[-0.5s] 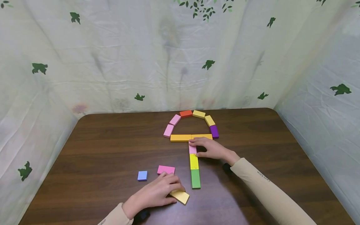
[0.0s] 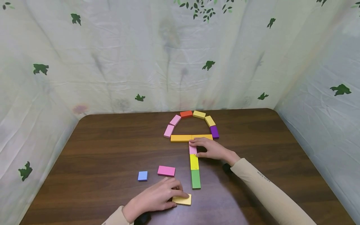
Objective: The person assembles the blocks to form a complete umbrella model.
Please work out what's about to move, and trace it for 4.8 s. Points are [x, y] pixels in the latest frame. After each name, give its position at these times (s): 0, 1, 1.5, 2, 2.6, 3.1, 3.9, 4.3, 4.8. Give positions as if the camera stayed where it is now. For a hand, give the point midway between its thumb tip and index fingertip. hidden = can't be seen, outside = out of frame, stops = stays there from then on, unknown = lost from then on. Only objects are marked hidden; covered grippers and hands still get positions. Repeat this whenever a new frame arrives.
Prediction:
pale yellow rectangular block: [182, 199] [188, 200] stops
left hand: [177, 200] [185, 204] [187, 204] [187, 204] [186, 202] [172, 184] [164, 174] stops

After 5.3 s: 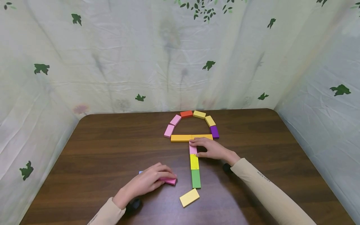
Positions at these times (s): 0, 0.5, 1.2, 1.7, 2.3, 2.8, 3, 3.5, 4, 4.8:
bright pink rectangular block: [168, 180] [168, 191] [169, 198] stops
small blue square block: [141, 173] [141, 173] [141, 173] [141, 173] [141, 173] [141, 173] [141, 173] [141, 173] [143, 176] [149, 177]
left hand: [165, 179] [165, 190] [165, 197] [167, 195] [166, 196] [167, 195] [166, 193] [159, 184] [145, 176] [149, 178]

